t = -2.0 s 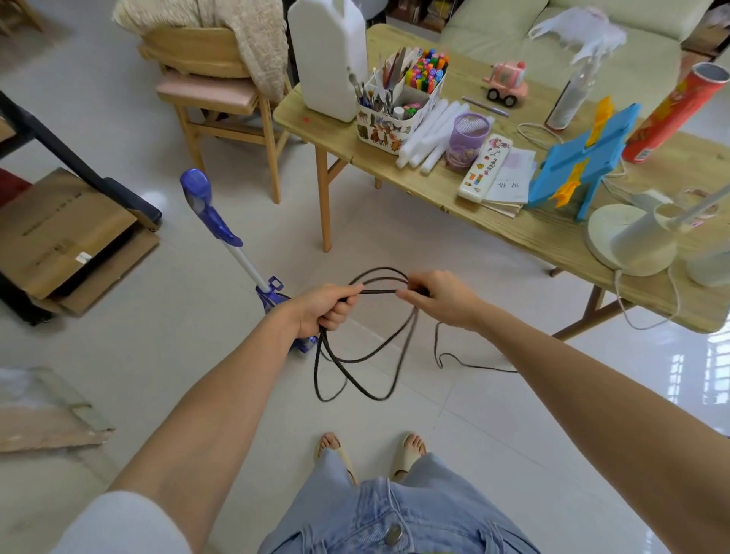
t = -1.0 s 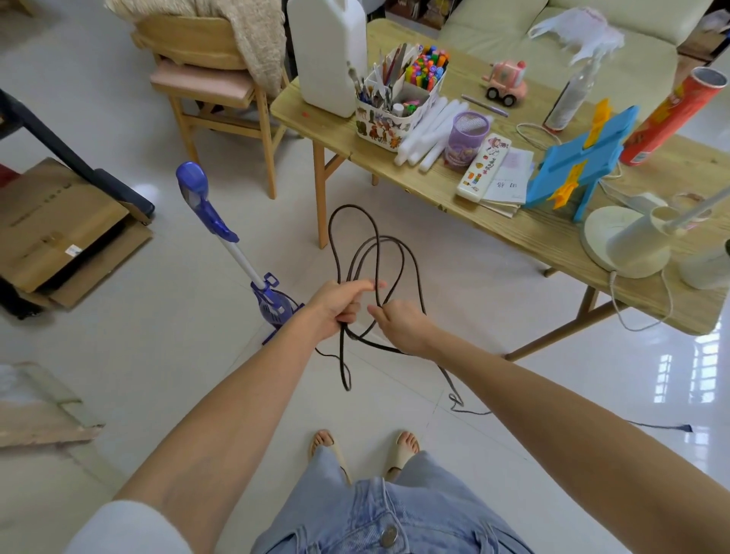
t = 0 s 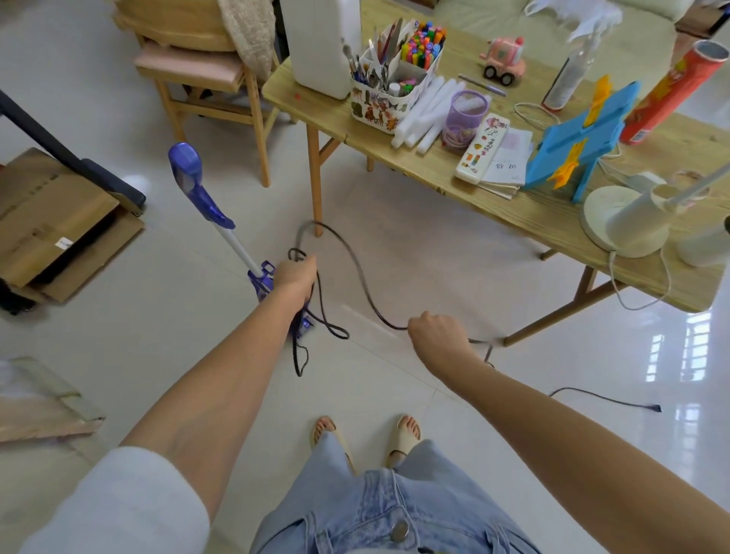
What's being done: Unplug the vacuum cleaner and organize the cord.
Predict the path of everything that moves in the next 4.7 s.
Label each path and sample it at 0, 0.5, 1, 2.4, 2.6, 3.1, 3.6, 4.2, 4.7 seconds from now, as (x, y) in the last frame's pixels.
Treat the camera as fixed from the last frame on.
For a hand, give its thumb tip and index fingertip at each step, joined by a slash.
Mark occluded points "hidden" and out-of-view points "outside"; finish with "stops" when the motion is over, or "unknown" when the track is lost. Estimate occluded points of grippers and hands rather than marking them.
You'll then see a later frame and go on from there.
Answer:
black power cord: (319, 291) (344, 307) (330, 317) (315, 282) (309, 291) (345, 307) (327, 326) (329, 310) (375, 290)
left hand: (311, 256)/(312, 272) (350, 283)/(356, 294) (351, 290)/(357, 309) (321, 245)/(311, 258) (313, 252)/(311, 264) (362, 280)/(363, 300) (364, 292)/(365, 312) (307, 253)/(308, 267) (386, 271)/(383, 282)
right hand: (426, 328)/(418, 325) (366, 296)/(383, 302) (379, 296)/(395, 303) (417, 332)/(433, 347) (440, 316)/(440, 317) (373, 307)/(385, 318) (396, 297)/(409, 303) (452, 288)/(466, 316) (371, 306)/(386, 333)

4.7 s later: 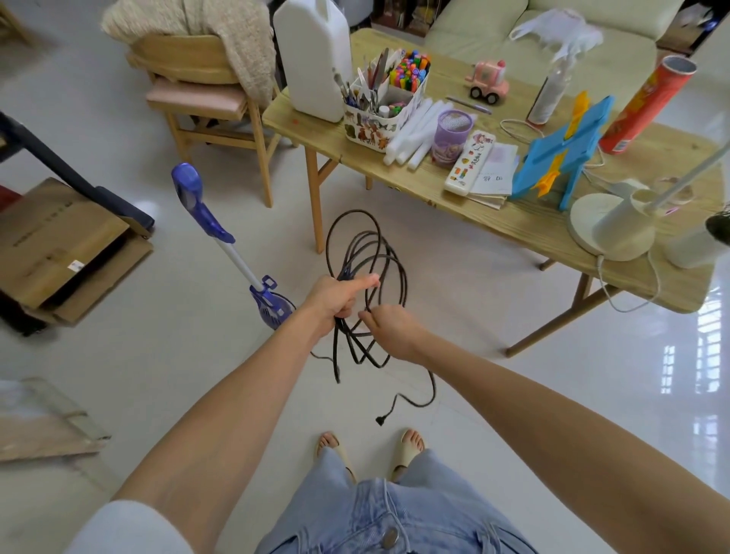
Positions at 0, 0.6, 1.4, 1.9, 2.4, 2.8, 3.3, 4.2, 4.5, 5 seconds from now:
black power cord: (365, 295) (326, 331) (348, 324) (356, 330) (320, 297) (291, 326) (330, 366) (211, 340) (203, 325) (205, 307)
left hand: (375, 276)/(373, 288) (345, 264)/(340, 283) (336, 285)/(341, 294) (351, 274)/(349, 304) (269, 248)/(283, 257) (287, 267)/(296, 273) (336, 315)/(335, 333) (228, 305)/(222, 316) (218, 301)/(208, 313) (223, 289)/(217, 292)
right hand: (362, 310)/(376, 335) (430, 339)/(419, 338) (406, 300)/(421, 314) (386, 290)/(399, 305) (419, 294)/(433, 309) (391, 353)/(398, 351) (338, 322)/(360, 318) (227, 264)/(239, 251) (214, 238)/(219, 237) (225, 260)/(225, 256)

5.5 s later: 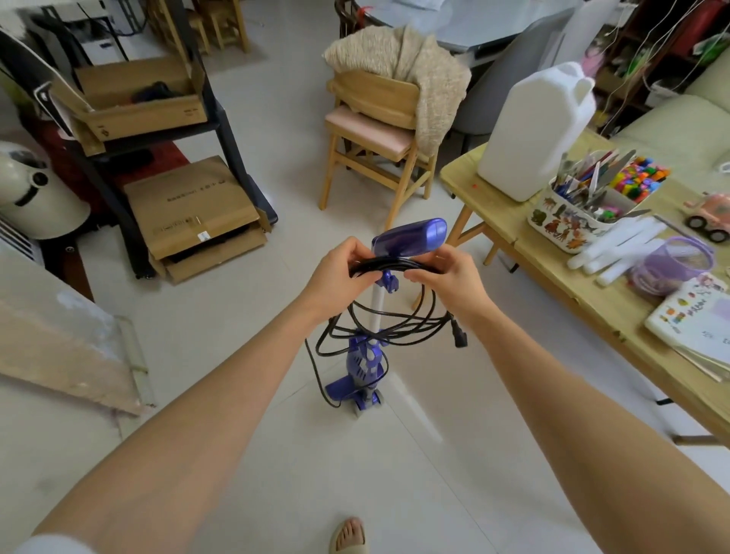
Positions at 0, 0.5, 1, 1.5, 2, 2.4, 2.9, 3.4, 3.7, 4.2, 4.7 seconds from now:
black power cord: (388, 308) (393, 304) (391, 327) (375, 293) (423, 381) outside hidden hidden hidden hidden hidden
purple stick vacuum cleaner: (375, 314) (375, 314) (375, 314) (373, 323) (413, 363) outside outside hidden hidden hidden hidden
left hand: (379, 272)/(373, 263) (382, 284)/(379, 280) (380, 269)/(369, 214) (388, 254)/(411, 243) (474, 343)/(494, 334) outside unknown
right hand: (408, 274)/(414, 263) (406, 282)/(405, 269) (428, 280)/(446, 258) (413, 244)/(429, 239) (564, 324)/(549, 326) outside unknown

